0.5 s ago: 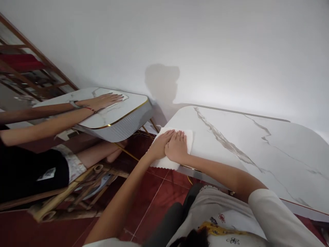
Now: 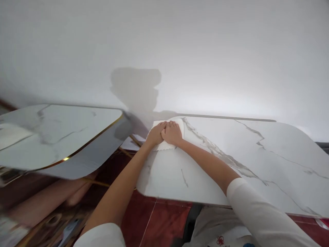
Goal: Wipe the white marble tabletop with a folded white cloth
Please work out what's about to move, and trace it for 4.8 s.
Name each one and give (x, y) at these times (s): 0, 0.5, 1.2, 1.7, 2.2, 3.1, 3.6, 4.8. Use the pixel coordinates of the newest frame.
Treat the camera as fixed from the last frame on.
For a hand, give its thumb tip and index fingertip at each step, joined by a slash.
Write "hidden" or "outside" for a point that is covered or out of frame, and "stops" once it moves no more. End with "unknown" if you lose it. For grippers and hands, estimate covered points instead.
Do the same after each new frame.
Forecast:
folded white cloth: (168, 135) (172, 122) (169, 136) (161, 160) (172, 165) (188, 124) (201, 123) (200, 178)
left hand: (167, 132)/(171, 124) (177, 117)/(181, 114) (172, 132)/(176, 126) (159, 156)/(164, 146) (172, 161)/(178, 149) (188, 117)/(190, 114) (201, 118)/(203, 116) (208, 173)/(207, 158)
right hand: (164, 130)/(168, 122) (175, 115)/(178, 113) (172, 129)/(175, 124) (158, 156)/(165, 145) (175, 162)/(179, 148) (191, 117)/(190, 113) (204, 118)/(203, 114) (212, 173)/(209, 158)

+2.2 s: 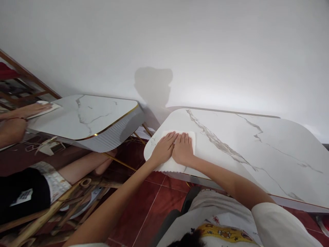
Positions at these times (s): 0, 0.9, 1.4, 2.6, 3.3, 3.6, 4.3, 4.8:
folded white cloth: (175, 151) (193, 114) (204, 115) (202, 164) (212, 121) (217, 118) (224, 133) (221, 162)
left hand: (174, 144)/(179, 135) (192, 109)/(194, 107) (203, 111)/(206, 109) (203, 156)/(204, 144) (211, 116)/(212, 114) (216, 113)/(217, 111) (223, 128)/(224, 122) (221, 153)/(222, 142)
right hand: (176, 145)/(180, 134) (194, 109)/(194, 106) (206, 110)/(206, 107) (206, 156)/(205, 144) (214, 116)/(213, 112) (220, 112)/(218, 109) (227, 128)/(226, 121) (226, 154)/(223, 142)

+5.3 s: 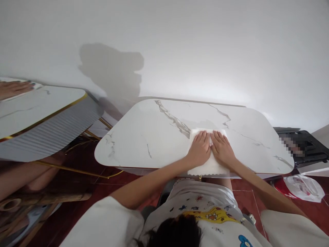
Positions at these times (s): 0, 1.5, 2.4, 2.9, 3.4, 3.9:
folded white cloth: (209, 151) (216, 112) (220, 153) (236, 152) (225, 120) (224, 112)
left hand: (210, 145)/(210, 134) (216, 108)/(215, 103) (219, 146)/(218, 133) (236, 146)/(235, 134) (226, 115)/(226, 110) (226, 107)/(225, 103)
right hand: (213, 144)/(209, 134) (219, 108)/(217, 103) (225, 144)/(222, 133) (240, 143)/(235, 134) (229, 115)/(226, 110) (227, 106)/(224, 102)

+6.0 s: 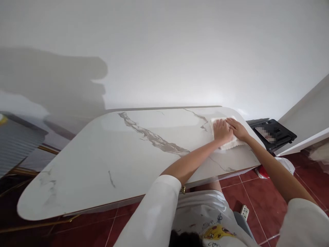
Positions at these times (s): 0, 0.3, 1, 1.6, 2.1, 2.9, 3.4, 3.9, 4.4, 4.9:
folded white cloth: (227, 133) (219, 121) (220, 113) (231, 130) (241, 151) (246, 132) (233, 119) (209, 114) (169, 118) (124, 121)
left hand: (230, 127)/(225, 120) (221, 116)/(219, 111) (223, 109)/(220, 105) (234, 126)/(230, 118) (245, 147)/(238, 135) (250, 130)/(247, 122) (236, 116)/(234, 110) (211, 112)/(210, 106) (168, 117)/(170, 109) (117, 117)/(123, 110)
right hand: (230, 126)/(224, 120) (222, 115)/(217, 110) (223, 108)/(219, 105) (234, 124)/(229, 118) (244, 143)/(237, 134) (250, 126)/(245, 121) (236, 114)/(233, 109) (212, 109)/(211, 105) (171, 113)/(171, 107) (122, 116)/(127, 110)

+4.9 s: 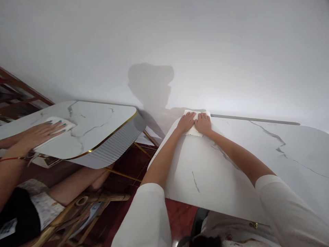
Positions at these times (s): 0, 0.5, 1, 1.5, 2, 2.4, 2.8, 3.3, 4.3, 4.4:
folded white cloth: (196, 123) (189, 121) (179, 134) (168, 155) (182, 169) (193, 140) (195, 124) (204, 122) (188, 171) (187, 175)
left hand: (192, 120)/(195, 114) (186, 118)/(188, 112) (176, 131)/(179, 123) (165, 152)/(170, 140) (178, 163)/(181, 149) (190, 134)/(192, 126) (191, 120)/(193, 115) (201, 118)/(202, 113) (185, 163)/(189, 148) (184, 168)/(189, 152)
right hand: (196, 120)/(199, 114) (189, 118)/(193, 112) (177, 132)/(182, 124) (166, 153)/(171, 139) (180, 165)/(185, 149) (193, 136)/(195, 127) (195, 121)/(196, 115) (204, 119)/(205, 113) (188, 166)/(192, 150) (187, 171)/(191, 154)

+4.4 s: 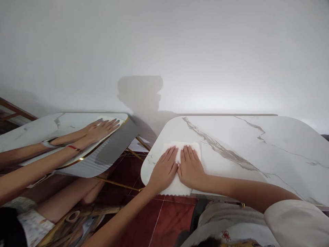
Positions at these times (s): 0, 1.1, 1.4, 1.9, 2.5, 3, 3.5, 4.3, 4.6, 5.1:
folded white cloth: (178, 168) (200, 125) (204, 121) (211, 124) (207, 151) (216, 173) (225, 144) (230, 120) (233, 124) (232, 142)
left hand: (176, 162)/(179, 147) (198, 120)/(199, 116) (202, 116)/(202, 112) (209, 120)/(210, 114) (203, 144)/(204, 134) (211, 170)/(213, 154) (218, 136)/(221, 129) (227, 116)/(227, 112) (230, 119)/(230, 114) (230, 136)/(230, 128)
right hand: (178, 164)/(181, 149) (202, 120)/(201, 115) (205, 116)/(204, 112) (212, 120)/(212, 115) (208, 145)/(208, 134) (220, 171)/(215, 155) (229, 138)/(225, 129) (234, 114)/(229, 112) (237, 118)/(233, 114) (236, 136)/(234, 128)

